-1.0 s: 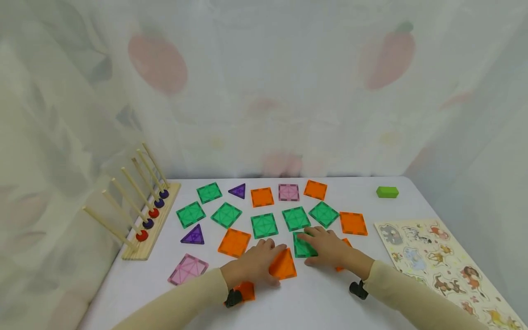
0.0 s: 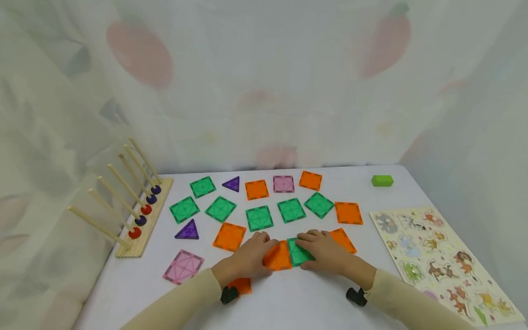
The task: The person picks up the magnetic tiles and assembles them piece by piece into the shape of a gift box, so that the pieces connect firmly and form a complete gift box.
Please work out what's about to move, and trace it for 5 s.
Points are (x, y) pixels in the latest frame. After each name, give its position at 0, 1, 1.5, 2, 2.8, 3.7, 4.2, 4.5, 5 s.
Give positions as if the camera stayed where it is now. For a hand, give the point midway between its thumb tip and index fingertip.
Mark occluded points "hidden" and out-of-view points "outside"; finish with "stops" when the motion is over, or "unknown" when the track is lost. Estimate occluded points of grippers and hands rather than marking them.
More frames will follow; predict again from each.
green square magnetic tile: (259, 218) (261, 218) (262, 217) (270, 225) (275, 231) stops
green square magnetic tile: (291, 210) (289, 211) (288, 211) (291, 224) (296, 231) stops
left hand: (272, 259) (254, 215) (254, 220) (263, 228) (271, 235) (245, 233) (236, 228) (270, 218) (308, 203)
right hand: (292, 256) (288, 212) (284, 212) (287, 226) (291, 236) (326, 224) (331, 219) (331, 235) (333, 245)

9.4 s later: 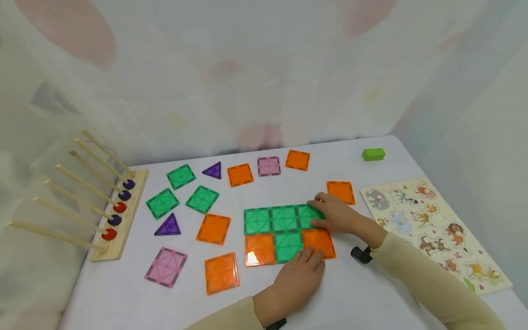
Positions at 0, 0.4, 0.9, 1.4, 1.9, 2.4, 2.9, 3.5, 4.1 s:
orange square magnetic tile: (214, 228) (214, 228) (214, 228) (214, 223) (227, 219) (231, 222) (231, 220) (230, 225) (230, 225)
orange square magnetic tile: (222, 272) (222, 272) (222, 272) (222, 272) (222, 272) (222, 272) (222, 272) (227, 266) (233, 244)
left hand: (312, 275) (297, 283) (288, 273) (213, 236) (220, 229) (229, 231) (230, 231) (222, 258) (227, 236)
right hand: (304, 216) (305, 229) (305, 228) (305, 228) (305, 228) (304, 226) stops

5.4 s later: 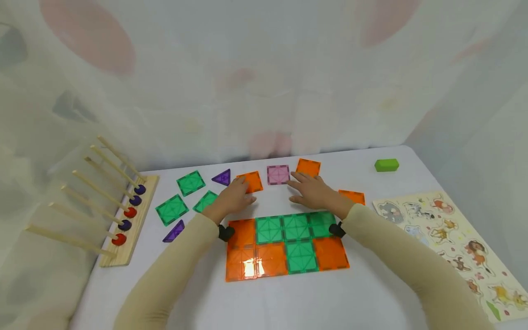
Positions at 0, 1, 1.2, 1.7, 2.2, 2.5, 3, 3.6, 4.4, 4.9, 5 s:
orange square magnetic tile: (251, 182) (267, 206) stops
pink square magnetic tile: (278, 174) (289, 203) stops
green square magnetic tile: (205, 202) (205, 202) (205, 202) (205, 202) (214, 209) (214, 220) (239, 296) (256, 317) (278, 305) (279, 297) (279, 296)
orange square magnetic tile: (353, 197) (353, 197) (353, 197) (353, 197) (351, 208) (354, 215) (356, 225) (375, 275) (308, 300) (305, 294) (306, 293)
left hand: (246, 193) (261, 217) unknown
right hand: (283, 192) (290, 216) (291, 221) (319, 205) (345, 213) (347, 223) (350, 235) (365, 289) (306, 324) (298, 310) (297, 306)

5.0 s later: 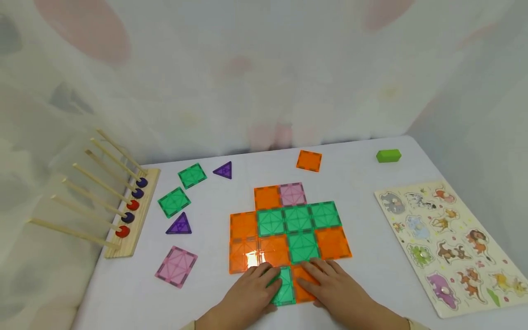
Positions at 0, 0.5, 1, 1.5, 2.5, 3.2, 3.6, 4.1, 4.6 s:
orange square magnetic tile: (243, 225) (243, 225) (243, 225) (243, 225) (254, 216) (253, 214) (254, 215) (252, 215) (257, 212)
orange square magnetic tile: (243, 255) (243, 255) (243, 255) (243, 255) (248, 247) (250, 247) stops
green square magnetic tile: (280, 286) (278, 282) (278, 282) (278, 282) (278, 282) (278, 282) (276, 281) (277, 279) (275, 271)
orange square magnetic tile: (307, 282) (310, 277) (310, 277) (310, 277) (310, 277) (310, 277) (307, 267) (307, 268) (306, 260)
left hand: (273, 299) (254, 252) (212, 228) (212, 229) (228, 223) (232, 222) (234, 222) (235, 220) (241, 218)
right hand: (299, 295) (307, 262) (329, 224) (327, 228) (288, 291) outside (289, 309) (291, 313) (290, 292)

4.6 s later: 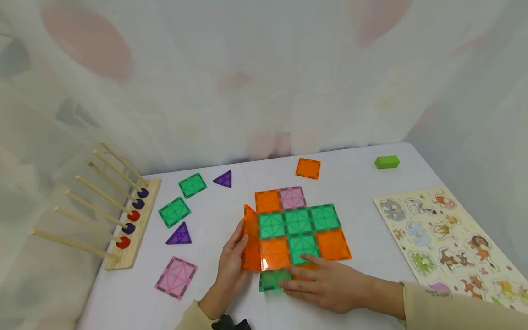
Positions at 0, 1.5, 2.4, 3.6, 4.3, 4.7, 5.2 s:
green square magnetic tile: (325, 217) (325, 217) (324, 217) (312, 211) stops
orange square magnetic tile: (333, 245) (333, 245) (332, 245) (320, 238) stops
green square magnetic tile: (275, 280) (274, 265) stops
left hand: (240, 226) (250, 227) (250, 227) (248, 227) (241, 193) (238, 193) (243, 190)
right hand: (290, 301) (290, 263) (334, 220) (319, 217) (304, 183) stops

